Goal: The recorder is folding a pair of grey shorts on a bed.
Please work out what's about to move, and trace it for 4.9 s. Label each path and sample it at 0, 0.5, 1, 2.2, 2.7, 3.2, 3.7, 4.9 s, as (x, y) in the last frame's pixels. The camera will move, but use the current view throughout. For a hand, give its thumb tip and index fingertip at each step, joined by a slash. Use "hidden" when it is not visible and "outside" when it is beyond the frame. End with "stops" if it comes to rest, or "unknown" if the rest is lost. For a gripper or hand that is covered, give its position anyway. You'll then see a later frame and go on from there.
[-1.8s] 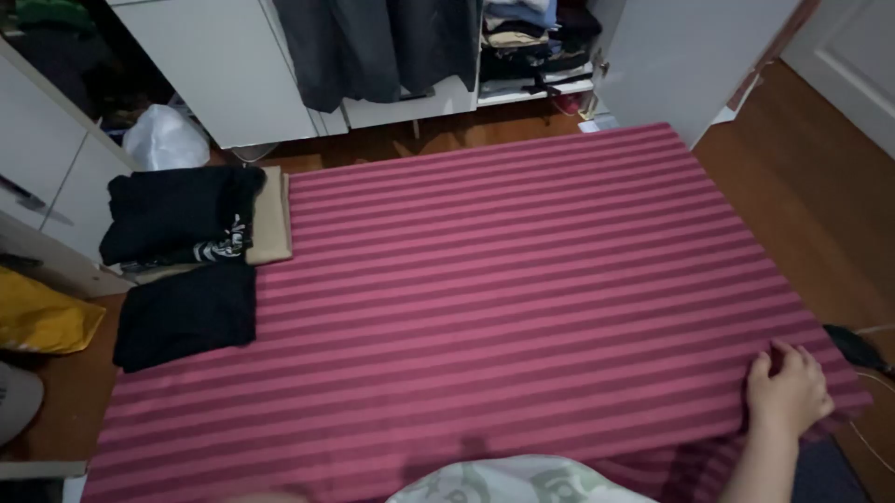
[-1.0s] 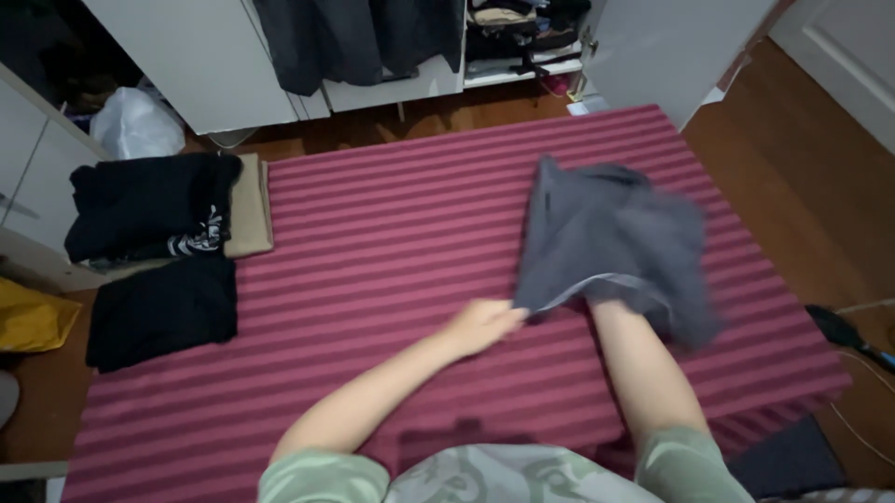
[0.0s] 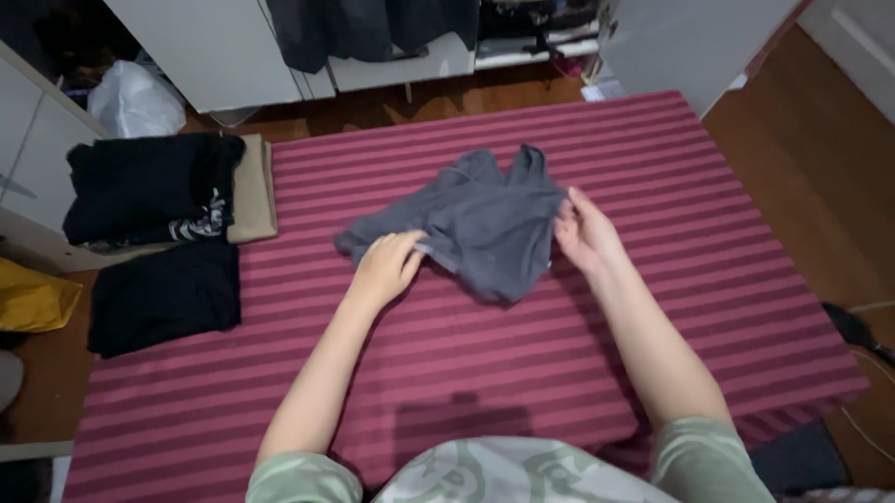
grey shorts: (475, 224) (483, 199) (536, 245) (478, 257) (476, 235) (461, 220) (504, 219) (407, 225)
left hand: (419, 254)/(424, 235) (509, 243)/(477, 191) (534, 371)/(566, 333) (412, 226)/(428, 179) (398, 243)/(404, 227) (508, 227)/(494, 237) (562, 302)/(562, 276) (287, 161)/(312, 151)
right hand: (568, 192)/(567, 194) (459, 211)/(453, 207) (452, 230)/(444, 224) (484, 203)/(473, 192) (542, 171)/(541, 134) (455, 239)/(449, 249) (470, 214)/(459, 220) (630, 125)/(679, 100)

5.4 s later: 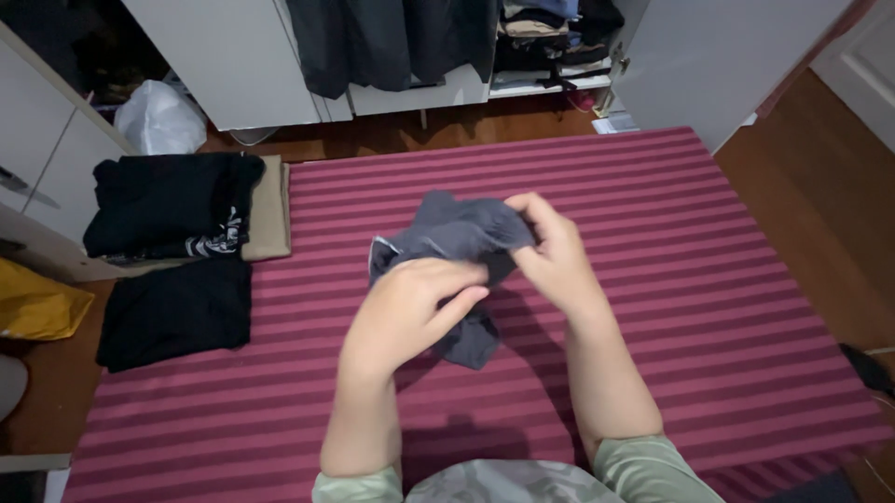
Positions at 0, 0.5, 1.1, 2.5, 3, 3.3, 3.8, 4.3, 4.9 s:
grey shorts: (450, 245) (469, 291) (476, 249) (454, 260) (461, 281) (468, 267) (457, 313) (446, 294) (445, 269)
left hand: (480, 292)/(492, 279) (483, 257)/(493, 241) (394, 225)/(405, 204) (413, 208)/(407, 202) (464, 247)/(461, 229) (426, 260)/(431, 238) (479, 303)/(472, 281) (316, 224)/(308, 241) (281, 200)/(292, 201)
right hand: (509, 235)/(496, 208) (505, 266)/(492, 228) (592, 182)/(601, 167) (514, 201)/(516, 198) (461, 251)/(473, 253) (562, 191)/(557, 214) (477, 289)/(465, 287) (597, 295)/(592, 290) (597, 235)/(600, 219)

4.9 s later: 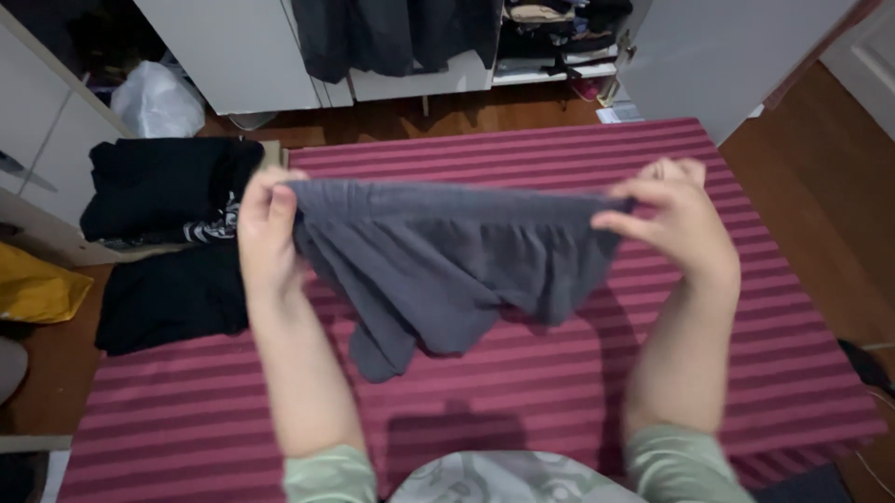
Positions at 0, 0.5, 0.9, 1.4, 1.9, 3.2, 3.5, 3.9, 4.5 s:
grey shorts: (447, 258) (431, 118) (446, 211) (451, 223) (442, 255) (443, 257) (447, 258) (448, 255) (455, 254)
right hand: (600, 226)/(604, 210) (589, 61)/(593, 46) (566, 263)/(563, 252) (558, 283)/(587, 250) (569, 304)/(567, 295) (458, 347)/(453, 344) stops

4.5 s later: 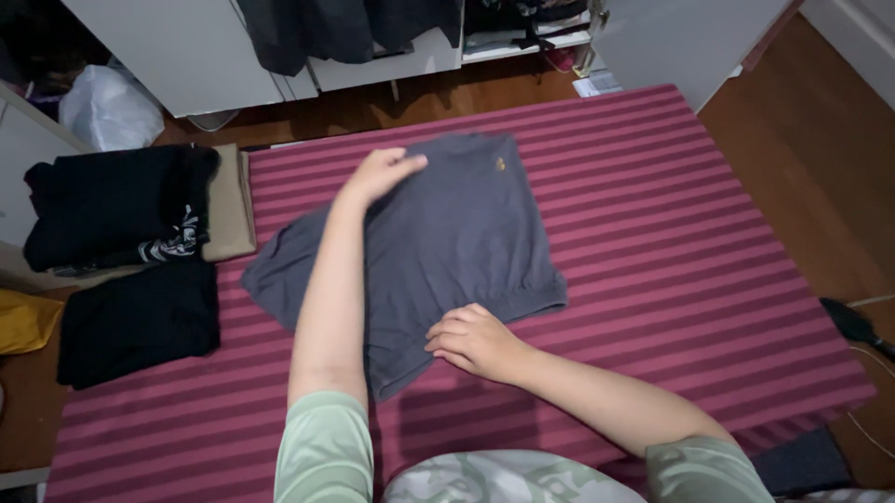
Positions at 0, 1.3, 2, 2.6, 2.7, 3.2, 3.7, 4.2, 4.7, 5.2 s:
grey shorts: (427, 251) (518, 216) (448, 248) (448, 250) (447, 250) (447, 247) (444, 253) (446, 285) (453, 288) (456, 294)
left hand: (424, 166)/(416, 170) (258, 195)/(234, 181) (358, 274)/(359, 260) (398, 336)/(384, 347) (411, 374)/(386, 374) (414, 379)/(400, 345) (304, 308)/(324, 302) (358, 371)/(345, 393) (378, 339)/(352, 355) (480, 251)/(474, 230)
right hand: (433, 352)/(430, 347) (765, 121)/(751, 56) (544, 253)/(564, 258) (572, 312)/(574, 284) (573, 315)/(573, 287) (567, 293)/(570, 280) (599, 273)/(602, 264) (571, 334)/(579, 330) (557, 305)/(569, 306) (526, 289)/(521, 266)

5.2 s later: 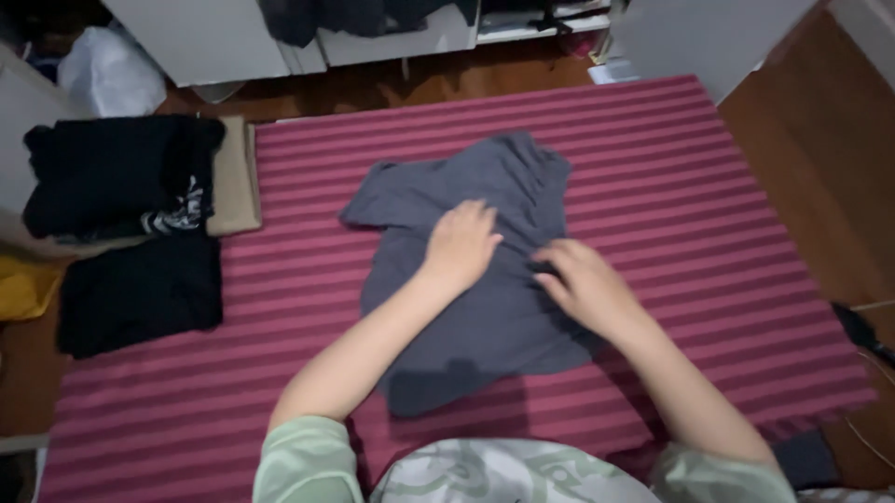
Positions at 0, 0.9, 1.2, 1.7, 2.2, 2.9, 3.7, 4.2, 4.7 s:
grey shorts: (468, 279) (461, 272) (465, 271) (459, 273) (460, 268) (460, 278) (466, 268) (467, 256) (469, 257)
left hand: (495, 238)/(489, 216) (413, 168)/(407, 163) (417, 171)/(397, 167) (432, 166)/(439, 183) (414, 145)/(414, 118) (419, 209)/(436, 182) (435, 189)/(432, 174) (401, 125)/(370, 101) (439, 189)/(413, 164)
right hand: (541, 278)/(537, 255) (475, 171)/(475, 152) (517, 159)/(525, 135) (527, 161)/(525, 157) (539, 153)/(543, 154) (539, 163)/(545, 139) (581, 134)/(584, 127) (544, 134)/(573, 122) (531, 156)/(550, 145)

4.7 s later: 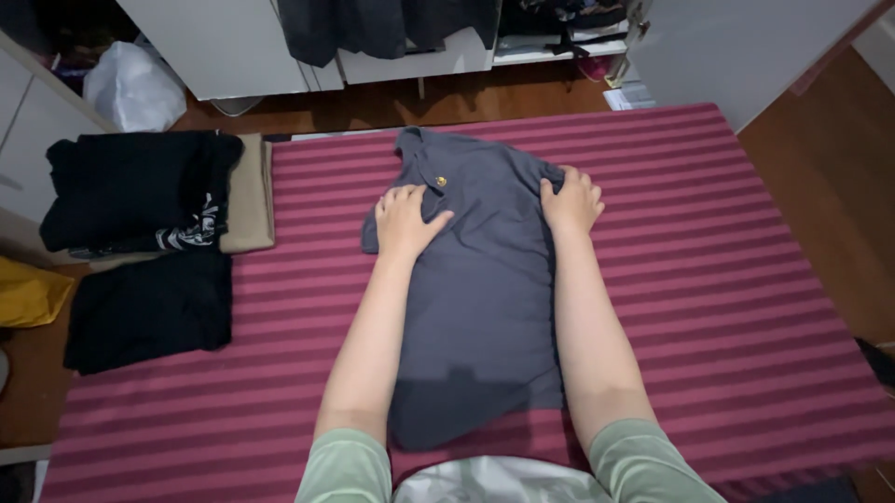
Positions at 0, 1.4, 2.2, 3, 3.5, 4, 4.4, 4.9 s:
left hand: (449, 215)/(424, 189) (428, 201)/(424, 194) (381, 201)/(370, 199) (383, 129)/(373, 126) (407, 157)/(382, 155) (439, 142)/(422, 146) (438, 142)/(423, 140) (445, 139)/(423, 104)
right hand: (544, 182)/(562, 172) (544, 186)/(560, 178) (557, 182)/(571, 176) (569, 163)/(575, 155) (528, 152)/(535, 131) (453, 197)/(457, 175) (451, 198)/(456, 174) (461, 188)/(464, 168)

